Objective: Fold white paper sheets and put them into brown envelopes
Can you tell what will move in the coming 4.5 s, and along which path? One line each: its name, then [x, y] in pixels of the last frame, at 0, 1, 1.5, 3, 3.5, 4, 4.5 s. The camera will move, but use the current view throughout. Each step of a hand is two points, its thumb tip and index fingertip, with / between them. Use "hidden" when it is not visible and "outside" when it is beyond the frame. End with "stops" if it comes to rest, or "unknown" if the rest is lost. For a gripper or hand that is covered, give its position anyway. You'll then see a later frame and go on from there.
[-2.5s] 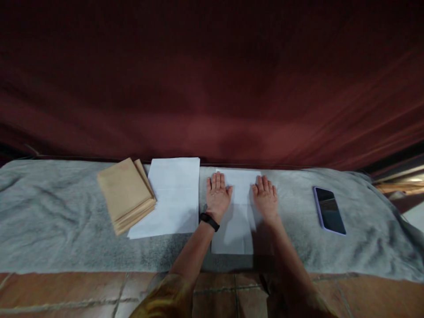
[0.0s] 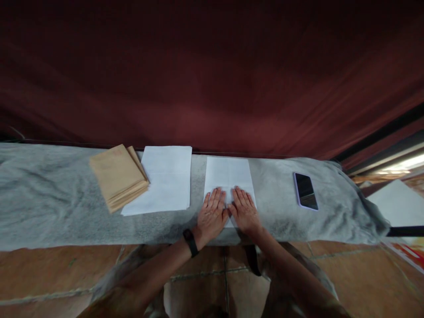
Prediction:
left hand: [225, 210]/[225, 194] [234, 216]/[234, 198] [232, 215]/[231, 198] [219, 205]/[215, 189] [228, 184]/[232, 173] [222, 177]/[225, 168] [218, 174]/[214, 164]
right hand: [231, 206]/[233, 191] [232, 207]/[231, 192] [236, 211]/[236, 194] [241, 206]/[245, 191] [233, 184]/[232, 174] [226, 176]/[226, 169] [227, 170]/[231, 163]

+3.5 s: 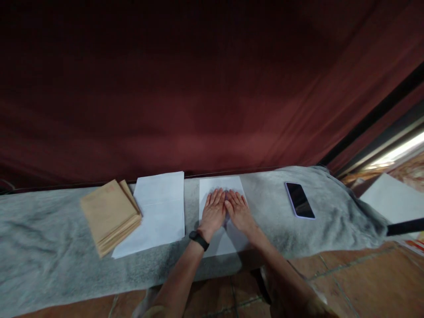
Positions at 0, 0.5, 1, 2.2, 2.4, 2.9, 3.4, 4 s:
left hand: [223, 206]/[225, 193] [216, 199]/[218, 188] [212, 196]/[207, 187] [224, 223]/[221, 207] [225, 227]/[218, 209] [225, 228]/[221, 212] [221, 230]/[214, 212] [223, 234]/[217, 216]
right hand: [227, 205]/[226, 195] [220, 198]/[219, 190] [220, 191]/[223, 183] [227, 219]/[228, 203] [232, 219]/[234, 202] [231, 232]/[229, 213] [235, 230]/[236, 211] [237, 230]/[237, 211]

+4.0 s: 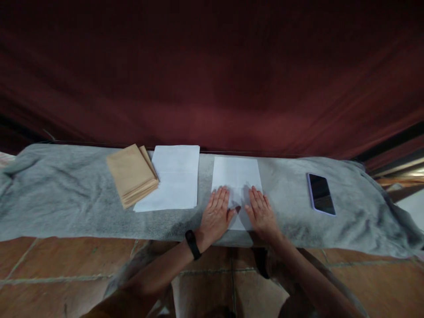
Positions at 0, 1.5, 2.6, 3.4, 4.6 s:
left hand: [233, 210]/[229, 192] [236, 181]/[237, 170] [220, 178]/[217, 169] [217, 199]/[213, 187] [217, 190]/[214, 181]
right hand: [247, 209]/[250, 191] [237, 179]/[237, 171] [261, 178]/[260, 172] unknown

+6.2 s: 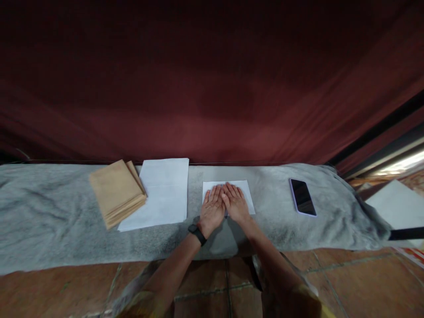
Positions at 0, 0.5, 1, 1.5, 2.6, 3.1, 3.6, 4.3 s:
left hand: [222, 203]/[224, 190] [215, 200]/[212, 187] [232, 203]/[230, 191] [225, 198]/[222, 185] [220, 199]/[216, 186] [215, 200]/[209, 187] [232, 205]/[229, 191] [229, 206]/[230, 190]
right hand: [223, 196]/[223, 187] [233, 195]/[236, 184] [238, 196]/[242, 185] [238, 196]/[243, 185] [233, 198]/[236, 186] [241, 198]/[245, 187] [241, 199]/[245, 187] [227, 196]/[227, 187]

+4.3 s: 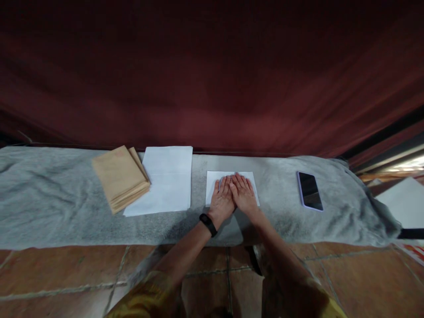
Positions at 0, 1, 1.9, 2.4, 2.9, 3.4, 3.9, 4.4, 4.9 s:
white paper sheet: [231, 188] [231, 189] [230, 188] [230, 188] [229, 189] [232, 184] [242, 182] [233, 191] [229, 204]
left hand: [232, 196]/[235, 181] [222, 190]/[216, 177] [228, 189]/[227, 176] [217, 188]/[211, 176] [215, 183]/[211, 180] [215, 181]/[212, 176] [224, 183]/[222, 173] [223, 200]/[217, 179] [216, 198]/[221, 180]
right hand: [232, 186]/[232, 178] [245, 188]/[250, 176] [235, 188]/[237, 177] [245, 189]/[249, 177] [247, 190]/[249, 178] [231, 203]/[230, 182] [253, 181]/[250, 180] [245, 191]/[251, 176] [250, 188]/[250, 186]

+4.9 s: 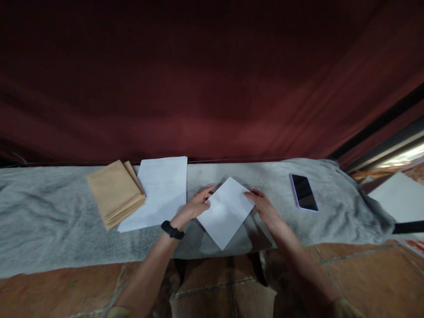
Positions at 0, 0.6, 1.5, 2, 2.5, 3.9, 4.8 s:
white paper sheet: [226, 211] [227, 197] stops
left hand: [212, 206]/[216, 188] [218, 198]/[218, 185] [226, 202]/[227, 187] [217, 199]/[214, 185] [212, 200]/[207, 187] [223, 207]/[216, 192] [232, 201]/[230, 188]
right hand: [245, 194]/[246, 192] [247, 202]/[247, 202] [225, 196]/[224, 186] [230, 196]/[234, 184] [239, 197]/[245, 184] [237, 202]/[240, 187] [238, 202]/[241, 187]

